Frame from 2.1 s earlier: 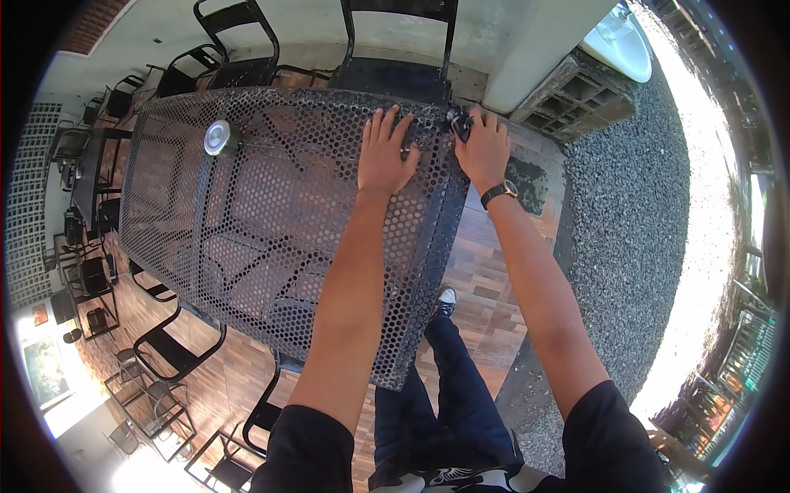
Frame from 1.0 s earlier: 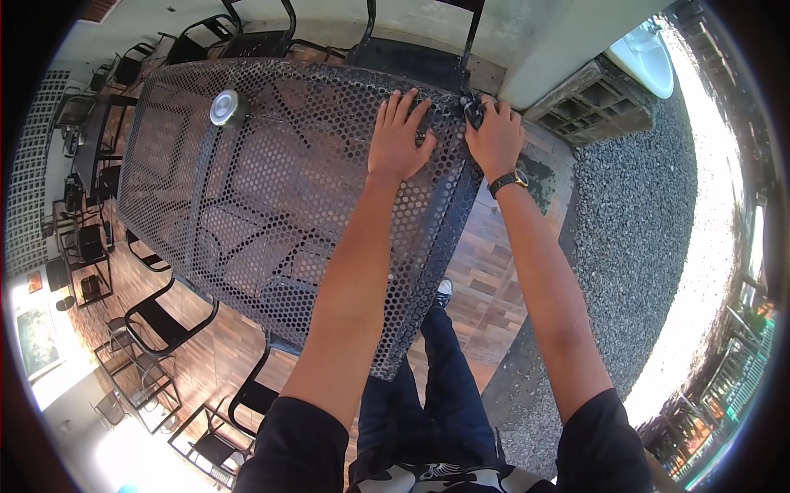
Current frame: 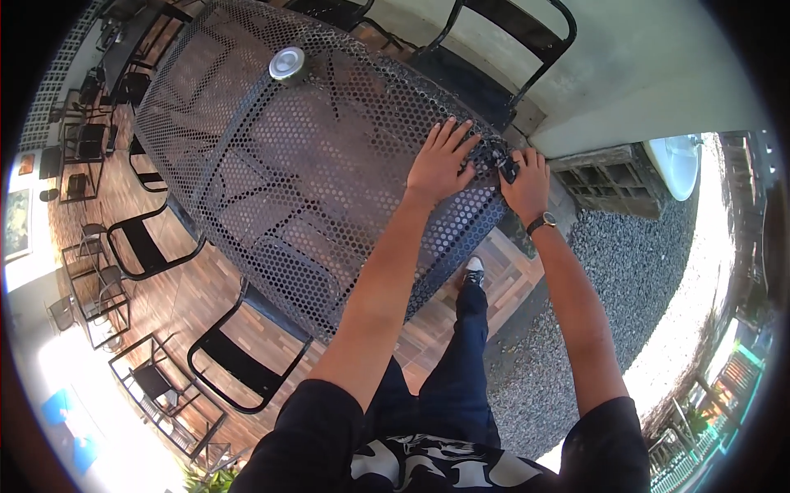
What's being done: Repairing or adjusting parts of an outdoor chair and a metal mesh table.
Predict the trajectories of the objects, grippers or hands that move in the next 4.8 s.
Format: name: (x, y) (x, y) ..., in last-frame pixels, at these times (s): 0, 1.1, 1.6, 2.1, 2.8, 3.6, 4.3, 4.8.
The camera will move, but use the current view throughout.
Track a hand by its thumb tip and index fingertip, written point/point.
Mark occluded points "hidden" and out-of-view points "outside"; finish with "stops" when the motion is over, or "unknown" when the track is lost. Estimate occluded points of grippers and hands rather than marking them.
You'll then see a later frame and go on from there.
small black handheld tool: (507, 168) (474, 151) (468, 152) (476, 166) (474, 158) (477, 160) (469, 154) (474, 149)
left hand: (472, 164)/(478, 135) (448, 165)/(431, 139) (461, 177)/(436, 159) (460, 180)/(438, 162) (454, 187)/(437, 164) unknown
right hand: (504, 173)/(511, 153) (469, 151)/(466, 134) (466, 157)/(460, 137) (477, 174)/(470, 155) (474, 165)/(467, 148) (477, 166)/(469, 148) (475, 162)/(467, 144) (477, 159)/(469, 138)

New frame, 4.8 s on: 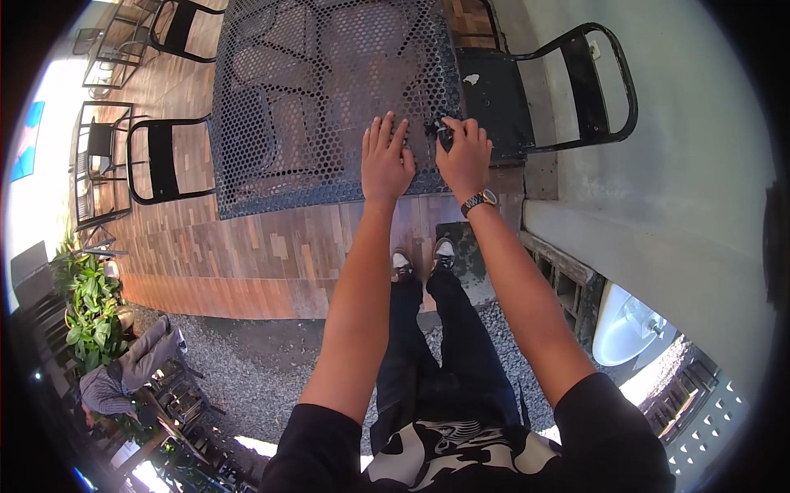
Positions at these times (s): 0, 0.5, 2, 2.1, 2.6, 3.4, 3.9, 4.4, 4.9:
small black handheld tool: (443, 134) (446, 136) (436, 135) (437, 131) (435, 132) (431, 137) (428, 136) (425, 139) (413, 140)
left hand: (401, 148)/(403, 121) (407, 145)/(405, 118) (408, 142)/(402, 126) (411, 143)/(403, 142) (409, 138)/(403, 150) (409, 139)/(403, 150) (409, 140)/(402, 151) (391, 140)/(385, 150) unknown
right hand: (440, 144)/(446, 122) (441, 141)/(450, 123) (429, 143)/(437, 124) (431, 138)/(439, 119) (430, 140)/(439, 123) (426, 144)/(435, 128) (421, 144)/(431, 128) (419, 147)/(430, 132) (408, 150)/(419, 134)

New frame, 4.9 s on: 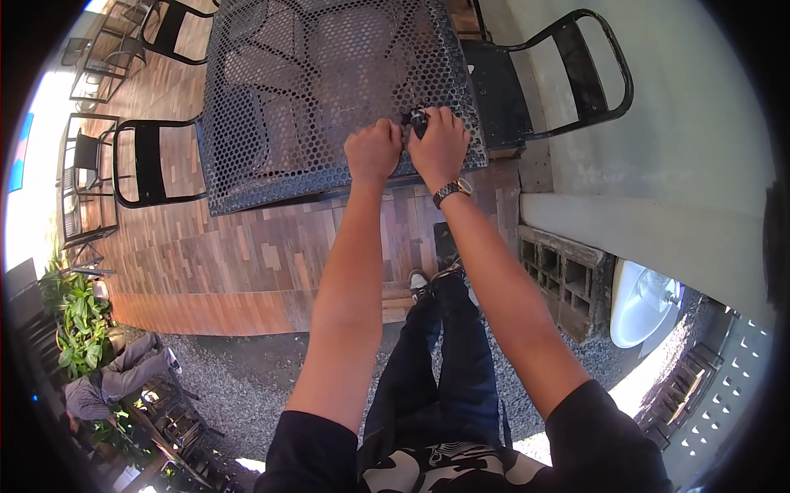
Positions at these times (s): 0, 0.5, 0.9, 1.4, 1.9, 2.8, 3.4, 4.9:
small black handheld tool: (418, 122) (416, 131) (418, 142) (412, 145) (410, 137) (410, 130) (412, 105) (407, 94)
right hand: (413, 133)/(425, 116) (411, 138)/(421, 121) (413, 147)/(423, 128) (408, 152)/(417, 133) (405, 142)/(413, 125) (405, 135)/(415, 118) (409, 108)/(418, 93) (402, 102)/(407, 85)

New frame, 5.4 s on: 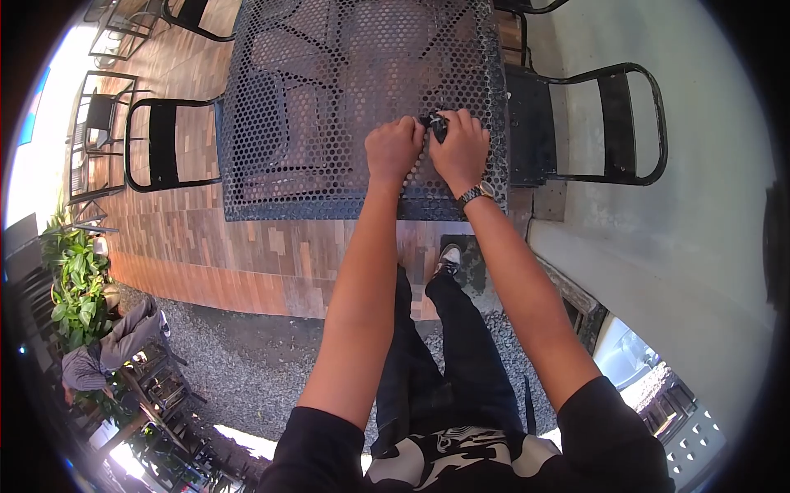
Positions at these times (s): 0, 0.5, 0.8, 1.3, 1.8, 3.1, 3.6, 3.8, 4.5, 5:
small black handheld tool: (438, 126) (431, 129) (432, 132) (439, 132) (451, 146) (464, 127) (466, 122) (470, 122) (475, 135) (481, 128)
right hand: (433, 134)/(441, 117) (426, 139)/(435, 121) (427, 142)/(435, 122) (434, 140)/(440, 123) (446, 147)/(453, 133) (459, 132)/(469, 119) (464, 126)/(472, 112) (463, 127)/(471, 112) (468, 133)/(475, 118) (474, 131)/(482, 117)

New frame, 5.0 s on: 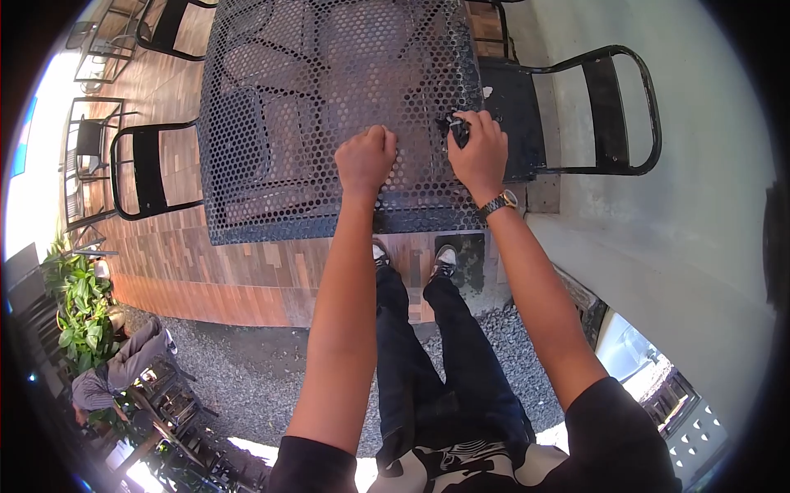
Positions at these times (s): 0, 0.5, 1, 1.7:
small black handheld tool: (458, 129) (450, 107) (445, 109) (426, 112)
left hand: (387, 128)/(377, 143) (385, 128)/(376, 143) (389, 135)/(378, 150) (395, 88)/(386, 100)
right hand: (452, 132)/(458, 118) (444, 113)/(453, 98) (442, 112)/(448, 92) (420, 115)/(428, 92)

